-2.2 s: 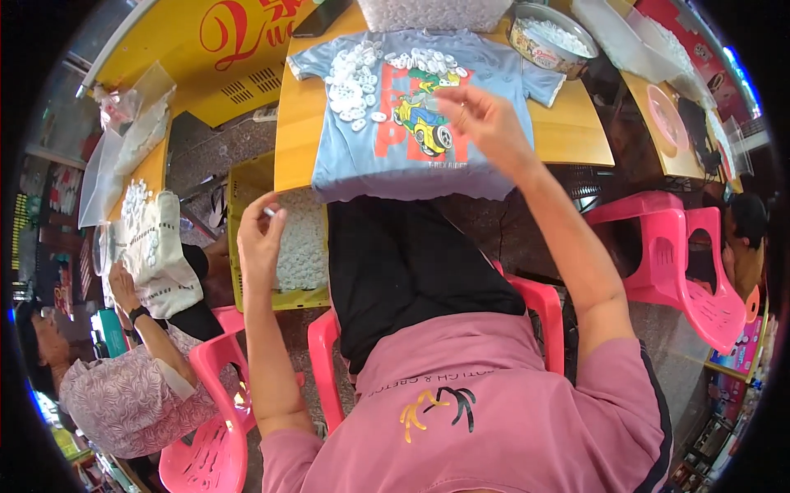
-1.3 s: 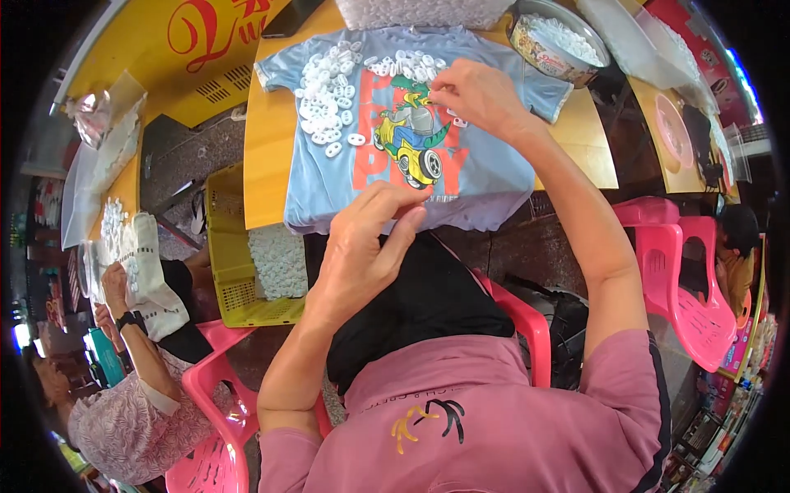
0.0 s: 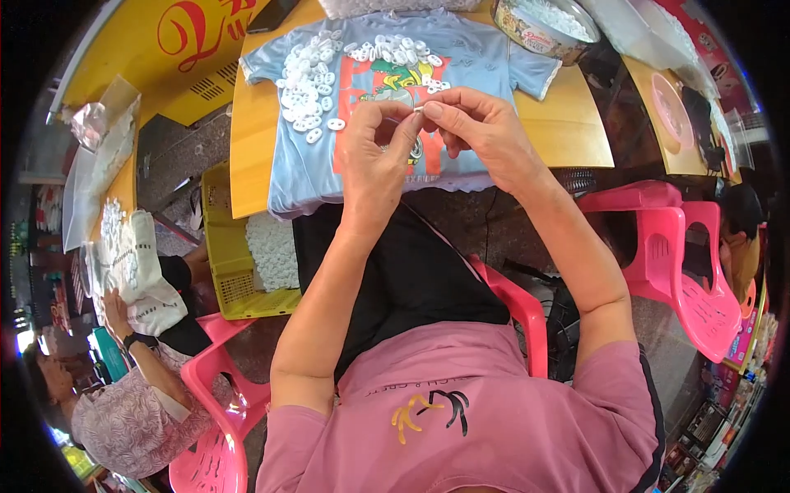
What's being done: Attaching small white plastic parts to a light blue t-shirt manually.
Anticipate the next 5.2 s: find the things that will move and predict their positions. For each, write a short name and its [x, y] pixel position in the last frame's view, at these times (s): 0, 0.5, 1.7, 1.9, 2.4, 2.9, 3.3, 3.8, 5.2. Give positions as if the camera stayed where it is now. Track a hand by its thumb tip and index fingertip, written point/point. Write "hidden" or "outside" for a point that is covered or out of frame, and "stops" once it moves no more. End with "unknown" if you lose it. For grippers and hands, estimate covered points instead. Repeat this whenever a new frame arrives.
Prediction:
small white plastic insert: [418, 110] [425, 128] [408, 124] [401, 125] [399, 128] [400, 125] [398, 106] [429, 125] [437, 149]
left hand: [420, 115]/[412, 116] [424, 131]/[424, 121] [405, 130]/[403, 127] [396, 128]/[395, 127] [394, 133]/[393, 126] [392, 128]/[392, 126] [395, 107]/[395, 107] [422, 127]/[424, 128] [431, 146]/[430, 147]
right hand: [435, 110]/[424, 110] [438, 130]/[429, 121] [481, 125]/[473, 111] [497, 95]/[490, 85] [478, 75]/[482, 67] [462, 65]/[461, 57] [473, 77]/[465, 71] [451, 110]/[438, 109] [452, 138]/[455, 133]

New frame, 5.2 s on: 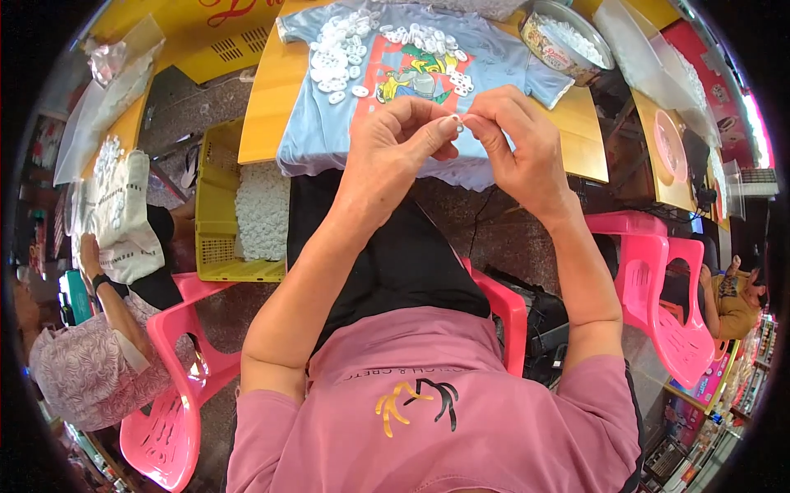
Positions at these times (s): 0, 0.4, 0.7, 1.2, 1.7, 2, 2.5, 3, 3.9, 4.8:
small white plastic insert: [457, 123] [460, 129] [462, 144] [466, 144] [470, 157] [469, 151] [460, 142] [451, 139] [412, 117] [438, 108]
left hand: [453, 118]/[450, 122] [456, 129]/[453, 128] [460, 140]/[456, 140] [463, 141]/[460, 141] [467, 158]/[462, 159] [468, 151]/[464, 150] [460, 143]/[457, 142] [446, 139]/[443, 140] [412, 121]/[411, 122] [436, 111]/[436, 106]
right hand: [473, 116]/[476, 112] [469, 129]/[473, 131] [475, 138]/[483, 136] [476, 142]/[481, 140] [475, 155]/[482, 154] [477, 151]/[484, 151] [471, 138]/[473, 144] [467, 139]/[473, 133] [476, 58]/[477, 57] [478, 77]/[463, 67]

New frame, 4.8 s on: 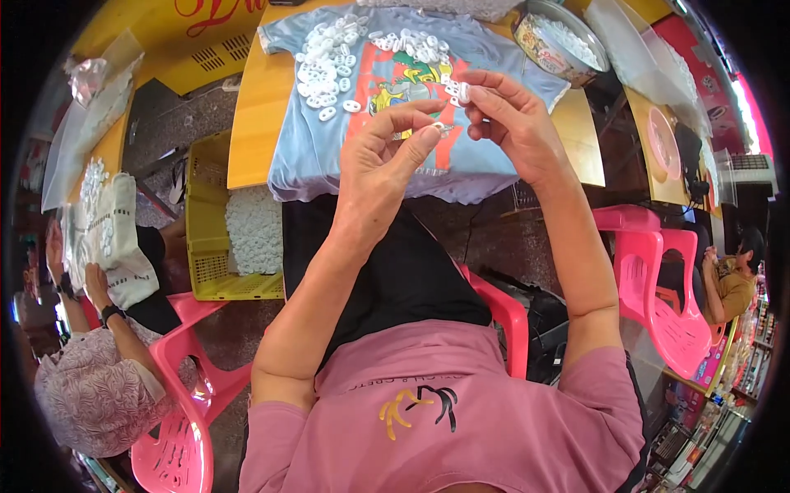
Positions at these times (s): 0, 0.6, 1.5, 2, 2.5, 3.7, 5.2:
small white plastic insert: [438, 127] [446, 139] [453, 140] [452, 142] [439, 143] [213, 208] hidden
white oval plastic shell: [463, 92] [464, 121] [468, 129] [458, 137] [444, 139] [213, 208] hidden
left hand: [436, 130]/[435, 124] [445, 144]/[443, 137] [454, 138]/[449, 140] [449, 140]/[445, 141] [426, 141]/[430, 135] [220, 208]/[219, 193] [453, 106]/[450, 97]
right hand: [478, 90]/[461, 77] [479, 126]/[461, 103] [483, 133]/[463, 114] [471, 143]/[456, 123] [456, 144]/[443, 116] [451, 111]/[440, 98] [478, 100]/[465, 100]

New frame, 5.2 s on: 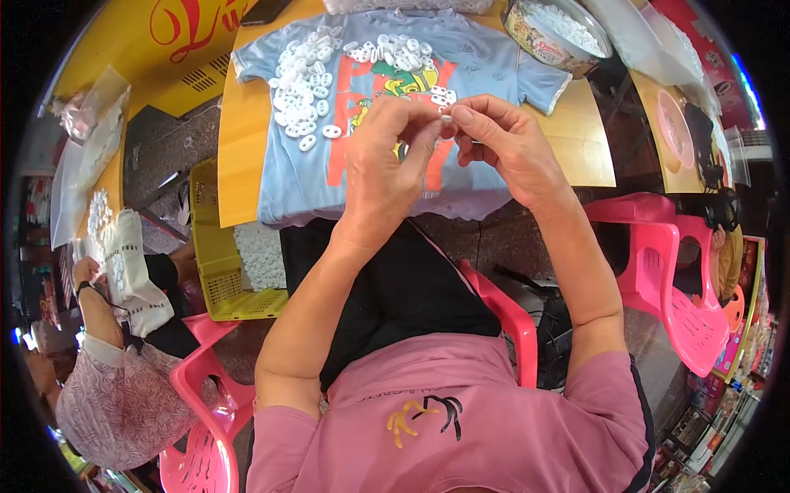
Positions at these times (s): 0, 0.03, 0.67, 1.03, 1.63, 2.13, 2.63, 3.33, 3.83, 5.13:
small white plastic insert: [446, 117] [446, 120] [442, 122] [445, 124] [455, 135] [428, 120] stops
left hand: [437, 122]/[434, 112] [438, 124]/[434, 115] [441, 140]/[437, 128] [435, 128]/[438, 127] [456, 141]/[453, 141] [425, 127]/[425, 128] [426, 128]/[426, 129] [429, 127]/[427, 130] [425, 123]/[423, 125] [426, 120]/[426, 124]
right hand: [464, 112]/[450, 112] [464, 114]/[450, 113] [458, 130]/[447, 115] [465, 131]/[455, 119] [469, 137]/[459, 125] [487, 66]/[491, 60] [483, 70]/[482, 61] [475, 72]/[483, 68] [481, 79]/[478, 71] [441, 106]/[436, 109]

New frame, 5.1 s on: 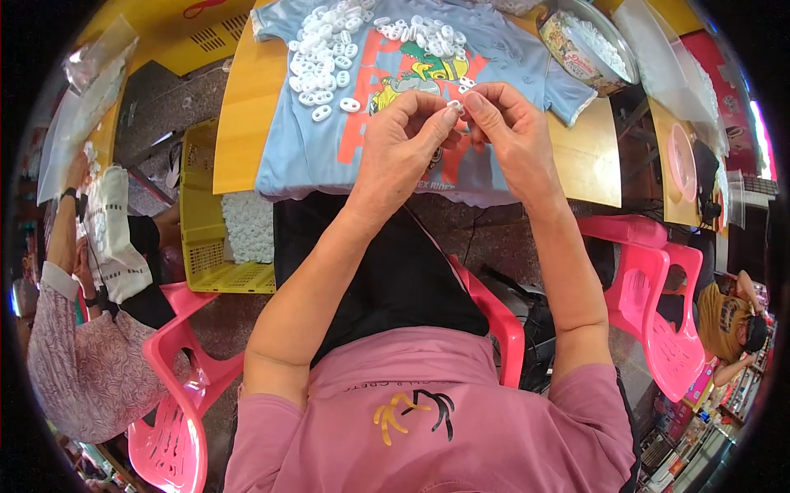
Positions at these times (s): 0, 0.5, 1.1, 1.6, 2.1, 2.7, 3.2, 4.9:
small white plastic insert: [456, 107] [453, 106] [457, 103] [467, 131] [475, 163] [444, 149] [413, 137] [413, 117]
left hand: [453, 109]/[450, 113] [453, 113]/[451, 116] [456, 106]/[451, 112] [468, 140]/[453, 140] [478, 168]/[469, 170] [444, 156]/[439, 157] [411, 140]/[410, 147] [413, 124]/[412, 125]
right hand: [470, 97]/[463, 100] [465, 100]/[462, 107] [478, 106]/[481, 99] [484, 135]/[491, 134] [493, 160]/[502, 157] [465, 149]/[465, 144] [467, 46]/[474, 41] [468, 71]/[455, 68]

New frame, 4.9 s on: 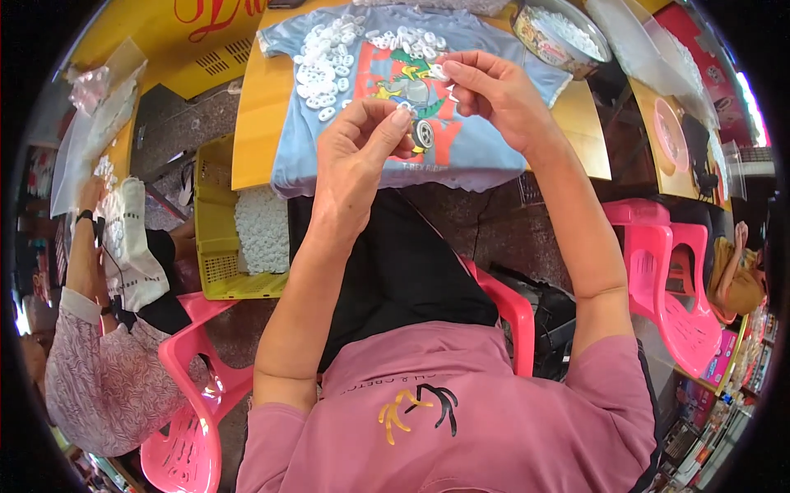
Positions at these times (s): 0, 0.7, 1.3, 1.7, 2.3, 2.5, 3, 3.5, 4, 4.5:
small white plastic insert: [405, 108] [447, 135] [441, 139] [443, 144] [436, 144] [430, 153] [368, 207] [306, 215] hidden hidden
white oval plastic shell: [438, 71] [479, 116] [462, 126] [455, 135] [442, 137] [433, 149] [368, 207] [306, 215] hidden hidden
left hand: [405, 113]/[406, 117] [439, 138]/[442, 135] [444, 141]/[442, 145] [443, 149]/[442, 151] [427, 148]/[428, 142] [412, 157]/[434, 142] [363, 222]/[414, 195] [288, 212]/[320, 184] [234, 232]/[218, 211] [327, 201]/[329, 178]
right hand: [448, 68]/[439, 67] [500, 121]/[477, 103] [481, 131]/[462, 112] [473, 140]/[459, 119] [457, 143]/[446, 124] [447, 151]/[443, 99] [390, 214]/[387, 120] [347, 212]/[341, 133] [450, 55]/[451, 48] [427, 52]/[427, 47]

